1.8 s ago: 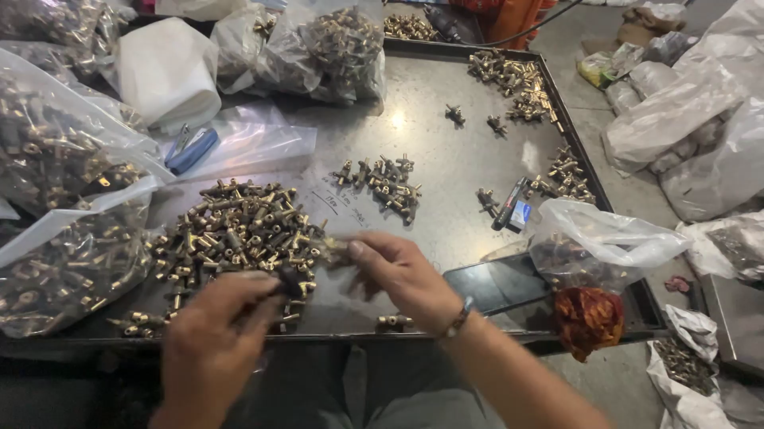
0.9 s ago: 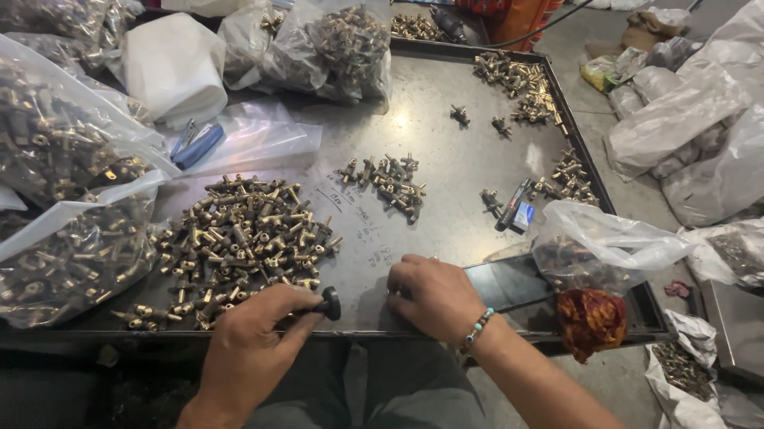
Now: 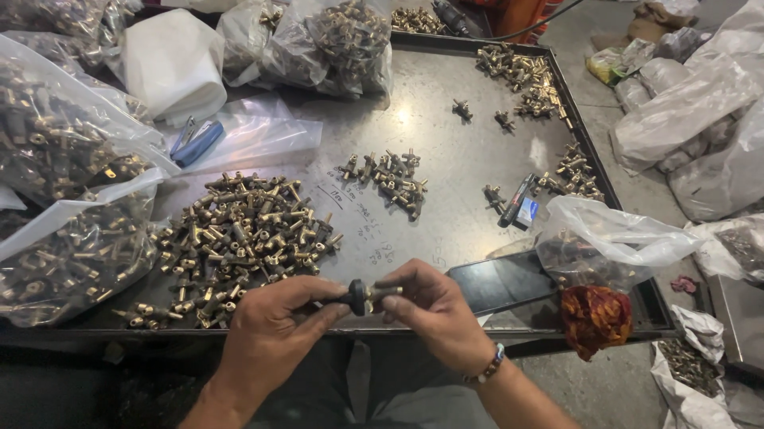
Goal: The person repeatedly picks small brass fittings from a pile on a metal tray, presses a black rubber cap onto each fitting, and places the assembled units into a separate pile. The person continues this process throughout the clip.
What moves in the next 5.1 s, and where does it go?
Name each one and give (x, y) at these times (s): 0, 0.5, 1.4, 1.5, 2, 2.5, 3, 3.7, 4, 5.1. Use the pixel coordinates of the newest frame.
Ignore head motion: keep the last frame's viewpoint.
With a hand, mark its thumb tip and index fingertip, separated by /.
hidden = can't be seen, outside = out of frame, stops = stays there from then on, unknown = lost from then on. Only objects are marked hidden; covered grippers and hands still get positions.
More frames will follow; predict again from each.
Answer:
black round-headed hand tool: (356, 297) (352, 299) (329, 286) (330, 288) (333, 286) (363, 284) (361, 298) (347, 286) (331, 291) (323, 273)
small brass fitting: (412, 207) (412, 207) (414, 208) (420, 210) (421, 217) (389, 282) (377, 294) (378, 276) hidden hidden
left hand: (342, 312)/(339, 291) (339, 312)/(341, 293) (319, 302)/(314, 287) (321, 302)/(313, 285) (323, 302)/(317, 285) (351, 300)/(352, 277) (344, 305)/(347, 291) (329, 299)/(326, 282) (320, 306)/(315, 289) (311, 289)/(310, 274)
right hand: (390, 303)/(385, 288) (381, 303)/(376, 294) (421, 217)/(413, 198) (417, 223)/(415, 203) (412, 221)/(417, 217) (406, 264)/(397, 277) (389, 283)/(382, 292) (392, 263)/(388, 286) (351, 199)/(346, 174) (370, 267)/(366, 259)

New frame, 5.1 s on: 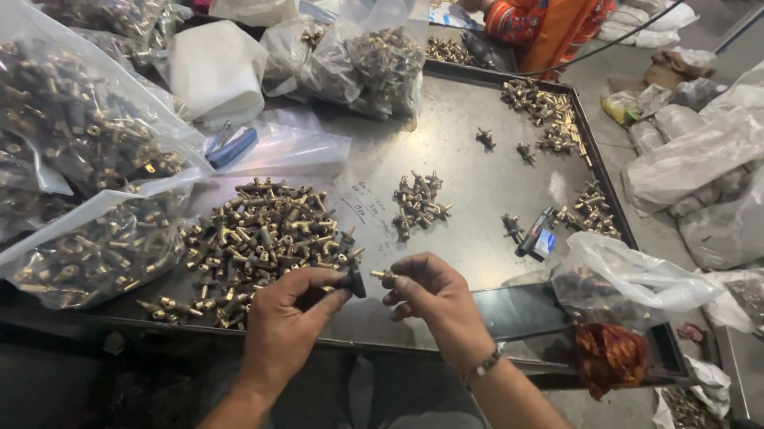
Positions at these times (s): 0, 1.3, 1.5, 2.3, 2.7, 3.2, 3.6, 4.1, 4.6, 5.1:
black round-headed hand tool: (355, 281) (354, 284) (357, 293) (353, 279) (371, 295) (369, 303) (378, 302) (357, 288) (360, 296) (365, 292)
small brass fitting: (389, 279) (406, 266) hidden hidden hidden hidden hidden hidden hidden hidden
small brass fitting: (403, 226) (403, 226) (400, 237) (388, 277) (391, 297) (384, 304) (395, 303) hidden hidden hidden
small brass fitting: hidden hidden hidden hidden hidden hidden hidden hidden (409, 226) (389, 286)
left hand: (342, 296)/(342, 281) (343, 299)/(338, 284) (346, 305)/(344, 290) (344, 295)/(340, 279) (358, 309)/(358, 289) (356, 308)/(360, 297) (359, 313)/(362, 298) (346, 301)/(340, 284) (352, 305)/(345, 291) (353, 302)/(351, 286)
right hand: (400, 280)/(396, 272) (414, 268)/(406, 269) (377, 234)/(382, 195) (400, 273)/(390, 276) (406, 281)/(392, 306) (388, 301)/(379, 297) (401, 283)/(395, 310) (403, 214)/(408, 202) (402, 233)/(414, 229) (402, 286)/(398, 280)

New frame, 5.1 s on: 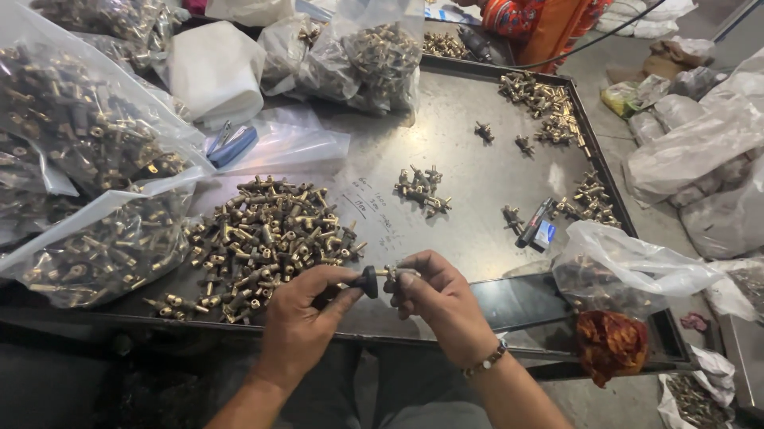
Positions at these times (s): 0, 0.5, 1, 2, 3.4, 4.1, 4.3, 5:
black round-headed hand tool: (369, 282) (369, 297) (384, 288) (365, 282) (388, 295) (364, 287) (364, 288) (374, 283)
small brass fitting: (393, 276) (386, 297) (401, 291) hidden hidden hidden hidden hidden
small brass fitting: (437, 206) (437, 206) (437, 206) (438, 222) (407, 298) hidden hidden hidden
small brass fitting: hidden hidden hidden hidden hidden (428, 190) (421, 207) (401, 282)
left hand: (357, 292)/(355, 277) (355, 297)/(361, 290) (370, 301)/(370, 285) (357, 295)/(352, 281) (372, 308)/(374, 292) (356, 300)/(352, 286) (357, 300)/(352, 285) (363, 295)/(360, 279)
right hand: (406, 277)/(401, 271) (397, 306)/(396, 292) (412, 284)/(405, 283) (437, 233)/(445, 227) (414, 288)/(408, 292) (424, 195)/(428, 186) (418, 214)/(424, 201) (417, 281)/(412, 275)

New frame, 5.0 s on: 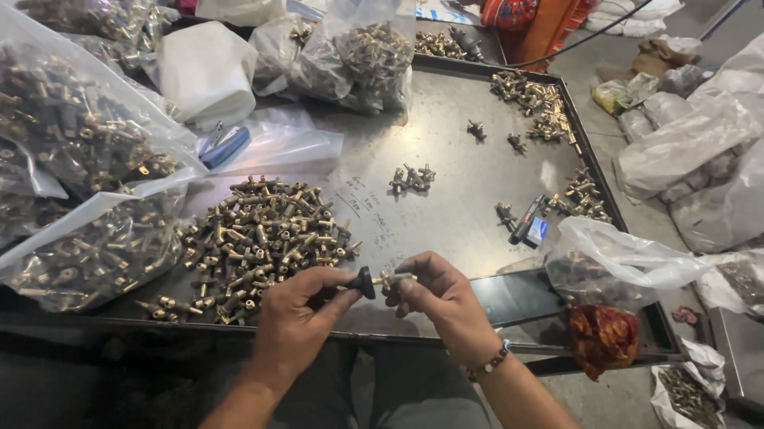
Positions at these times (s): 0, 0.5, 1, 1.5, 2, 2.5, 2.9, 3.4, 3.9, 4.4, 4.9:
black round-headed hand tool: (364, 282) (363, 300) (378, 279) (362, 286) (361, 286) (363, 279) (370, 286) (373, 285) (366, 301) (377, 292) (362, 287)
small brass fitting: (392, 281) (382, 298) (404, 272) hidden hidden hidden hidden hidden hidden hidden hidden
small brass fitting: hidden hidden hidden hidden (394, 192) (388, 277) (395, 287) (394, 287) (382, 300) (395, 293) hidden
small brass fitting: hidden hidden hidden hidden hidden (401, 176) (401, 176) (401, 176) (401, 176) (401, 176) (391, 219)
left hand: (354, 295)/(351, 279) (349, 302)/(353, 293) (363, 293)/(361, 279) (355, 301)/(349, 287) (352, 301)/(347, 287) (354, 291)/(349, 278) (359, 301)/(359, 280) (361, 299)/(361, 276) (352, 302)/(357, 291) (364, 303)/(363, 289) (350, 300)/(347, 285)
right hand: (407, 280)/(402, 274) (394, 308)/(395, 297) (410, 271)/(404, 273) (396, 181)/(397, 167) (386, 202)/(395, 198) (410, 273)/(400, 266) (403, 291)/(401, 284) (407, 290)/(402, 283) (391, 312)/(389, 300) (402, 286)/(396, 288) (398, 174)/(415, 162)

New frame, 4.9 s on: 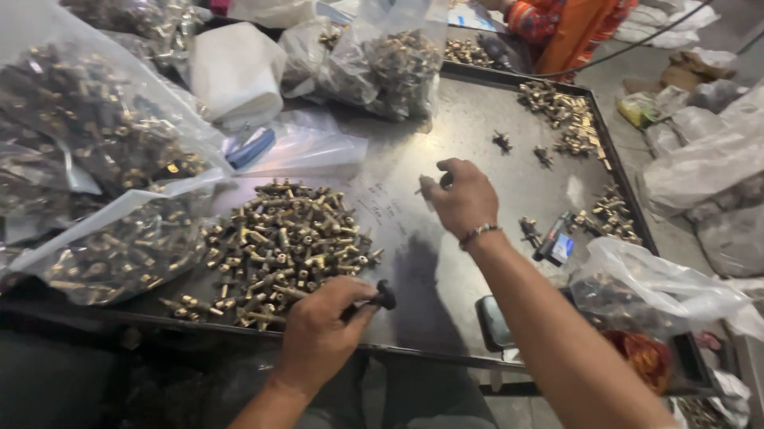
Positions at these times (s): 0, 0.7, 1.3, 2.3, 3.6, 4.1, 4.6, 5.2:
black round-headed hand tool: (384, 294) (373, 282) (390, 305) (387, 291) (385, 289) (392, 287) (393, 294) (395, 299)
small brass fitting: (415, 227) (399, 282) (406, 305) (394, 221) hidden hidden hidden hidden
small brass fitting: (448, 185) (448, 185) (448, 185) (448, 185) (410, 290) (414, 287) (410, 297) (408, 302)
left hand: (372, 307)/(370, 292) (363, 297)/(361, 281) (377, 309)/(380, 291) (375, 306)/(373, 288) (374, 302)/(371, 286) (382, 300)/(381, 281) (380, 304)/(379, 285) (381, 306)/(381, 294)
right hand: (423, 181)/(440, 170) (406, 294)/(406, 283) (416, 316)/(416, 302) (431, 235)/(429, 214) (419, 287)/(410, 289) (425, 281)/(417, 290) (418, 296)/(409, 289) (412, 293)/(404, 307)

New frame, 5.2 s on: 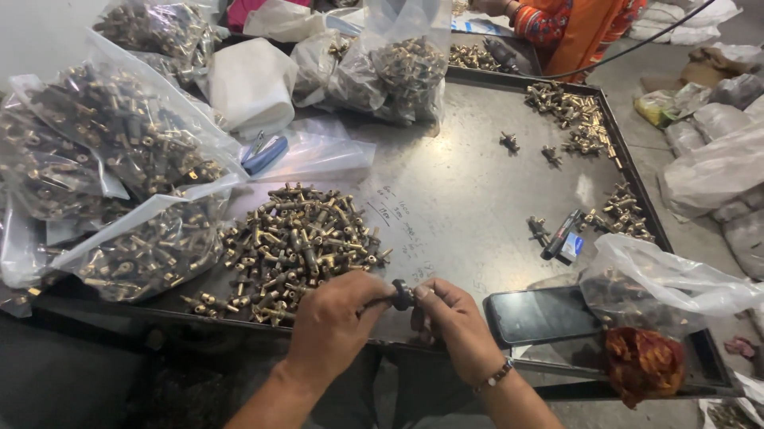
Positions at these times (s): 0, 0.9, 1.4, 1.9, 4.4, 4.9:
black round-headed hand tool: (401, 294) (400, 288) (398, 288) (416, 284) hidden hidden
small brass fitting: (537, 229) (537, 229) (537, 221) (449, 286) hidden hidden
bunch of brass fittings: (621, 212) (621, 212) (621, 212) (621, 212) (605, 201) (586, 200)
left hand: (387, 302)/(387, 290) (384, 302)/(386, 285) (388, 301)/(386, 288) (404, 296)/(401, 281) unknown
right hand: (420, 291)/(413, 305) (428, 233)/(430, 202) (526, 229)/(538, 223) (460, 285)/(450, 278) (611, 231)/(614, 194) (597, 216)/(592, 173)

